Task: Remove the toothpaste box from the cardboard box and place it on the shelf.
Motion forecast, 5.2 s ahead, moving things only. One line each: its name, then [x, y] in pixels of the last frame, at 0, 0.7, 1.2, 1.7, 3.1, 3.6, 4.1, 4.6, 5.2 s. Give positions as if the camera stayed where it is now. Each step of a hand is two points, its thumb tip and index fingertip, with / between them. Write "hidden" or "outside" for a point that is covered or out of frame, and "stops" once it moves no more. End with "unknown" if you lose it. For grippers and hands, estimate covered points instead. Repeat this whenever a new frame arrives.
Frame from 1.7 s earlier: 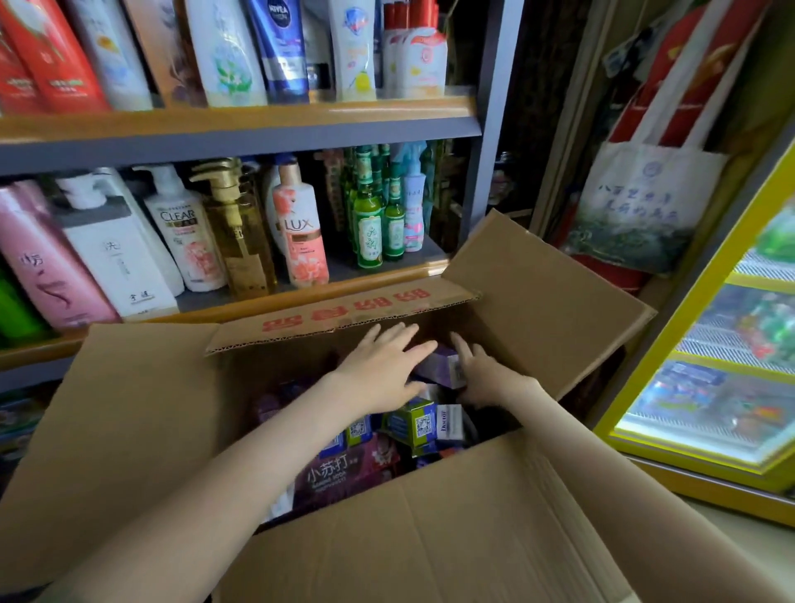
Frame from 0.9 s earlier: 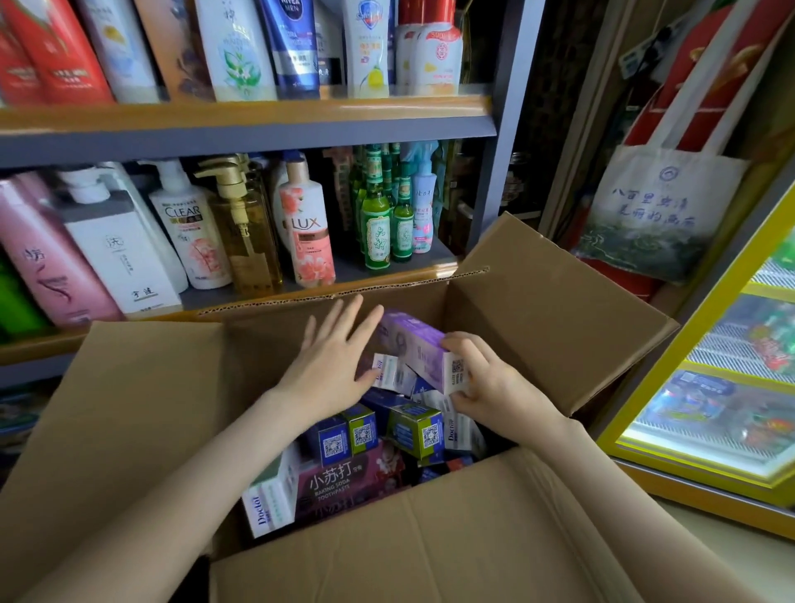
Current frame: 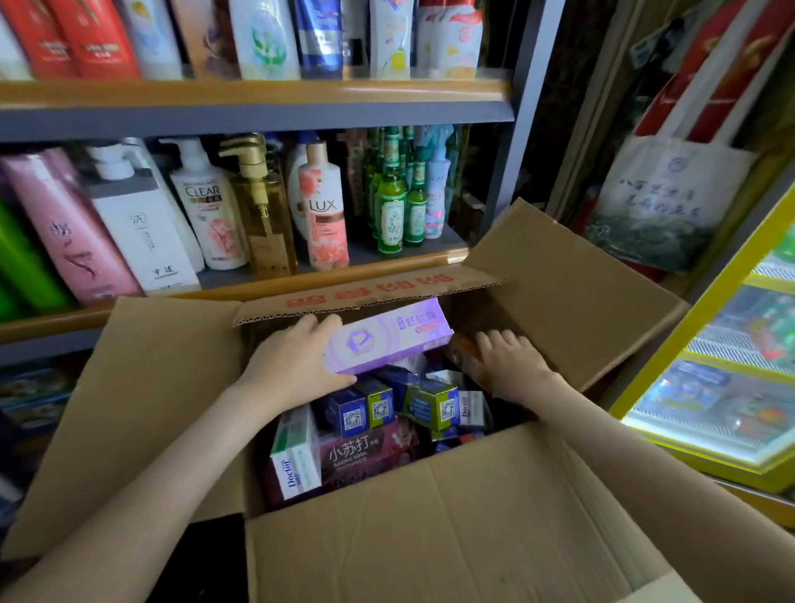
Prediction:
purple toothpaste box: [388, 337] [399, 365] [390, 358] [378, 371] hidden hidden hidden hidden hidden
orange toothpaste box: [465, 354] [455, 340] [470, 339] [503, 291] outside outside outside outside outside
left hand: [358, 375]/[335, 332] [336, 393]/[356, 338] [335, 392]/[336, 347] [337, 410]/[330, 361] outside unknown
right hand: [485, 372]/[478, 331] [483, 382]/[457, 354] [482, 352]/[457, 316] [574, 281]/[572, 274] outside outside outside outside outside

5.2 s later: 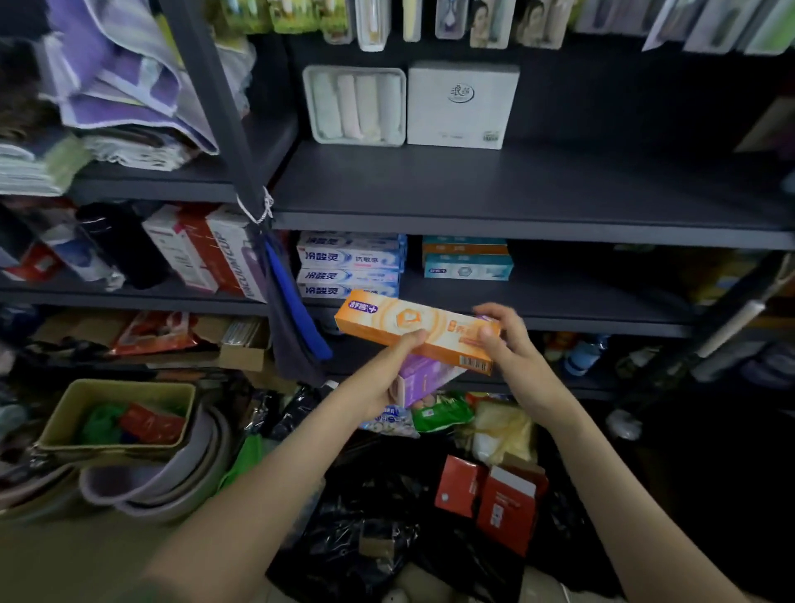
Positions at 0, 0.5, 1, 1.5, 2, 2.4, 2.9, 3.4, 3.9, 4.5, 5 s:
purple toothpaste box: [429, 375] [442, 337] [447, 311] [467, 310] [476, 292] [474, 287] [467, 288] stops
orange toothpaste box: [419, 329] [494, 298] [471, 283] [471, 271] stops
left hand: [427, 332]/[437, 348] [425, 350]/[420, 311] [422, 333]/[435, 295] [429, 323]/[445, 291] [437, 304]/[441, 276] [470, 294]/[461, 261] outside outside outside outside outside
right hand: [475, 322]/[471, 316] [537, 310]/[537, 306] [501, 290]/[508, 274] [491, 284]/[491, 288] [503, 293]/[517, 279] [525, 307]/[543, 286] outside outside outside outside outside

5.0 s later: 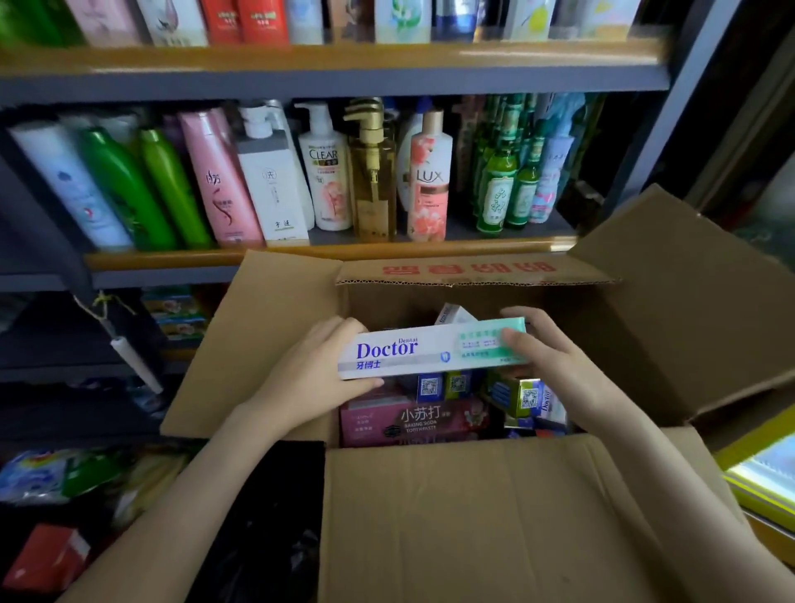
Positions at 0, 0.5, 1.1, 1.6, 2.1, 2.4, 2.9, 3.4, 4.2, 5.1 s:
white and green Doctor toothpaste box: [431, 348] [455, 344] [445, 317] [385, 378] [71, 601] outside outside outside outside outside
white and green Doctor toothpaste box: [553, 407] [551, 400] [670, 363] [484, 462] outside outside outside outside outside outside
left hand: [381, 380]/[363, 345] [408, 376]/[383, 342] [407, 362]/[379, 339] [340, 466]/[312, 418] outside/[48, 516] outside outside outside outside outside
right hand: [502, 329]/[493, 316] [542, 429]/[539, 382] [768, 330]/[794, 307] [595, 370]/[607, 358] [192, 427]/[204, 417] outside outside outside outside outside

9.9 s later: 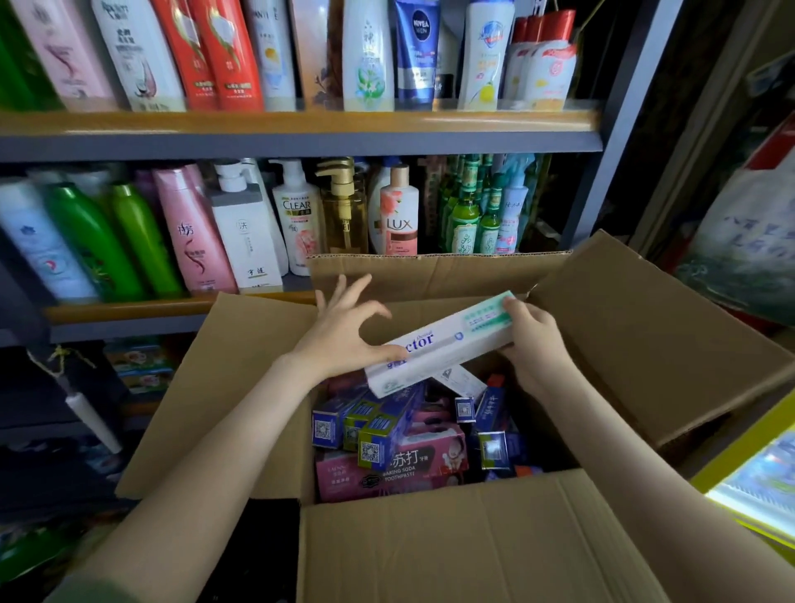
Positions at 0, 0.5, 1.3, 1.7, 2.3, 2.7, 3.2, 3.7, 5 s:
white and green Doctor toothpaste box: [442, 344] [396, 323] [385, 333] [379, 388] [243, 524] outside outside outside outside
white and green Doctor toothpaste box: [461, 380] [461, 380] [475, 344] [481, 336] [282, 417] outside outside outside outside
left hand: [407, 353]/[394, 327] [359, 350]/[342, 329] [363, 360]/[339, 338] [351, 406]/[331, 378] [189, 534]/[180, 455] outside outside outside outside
right hand: [502, 298]/[493, 304] [473, 305]/[448, 309] [504, 349]/[497, 312] [548, 366]/[554, 308] [350, 383]/[335, 371] [69, 473]/[43, 470] outside outside outside

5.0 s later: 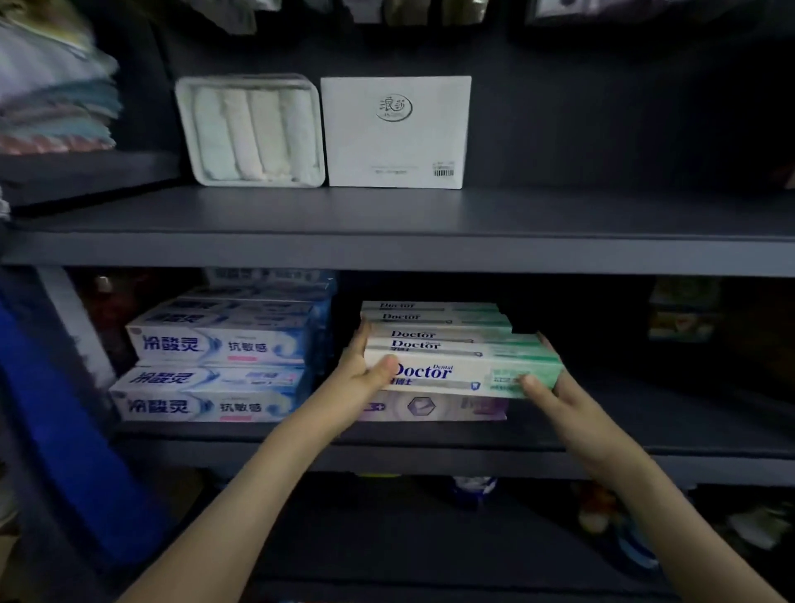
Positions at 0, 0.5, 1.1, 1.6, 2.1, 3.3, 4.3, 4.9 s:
white and green Doctor toothpaste box: [461, 368] [441, 366] [440, 366] [440, 366] hidden hidden hidden hidden
left hand: [403, 349]/[371, 311] [378, 346]/[379, 334] [468, 445]/[410, 395] unknown
right hand: [520, 375]/[531, 331] [489, 373]/[493, 337] [593, 463]/[612, 407] unknown

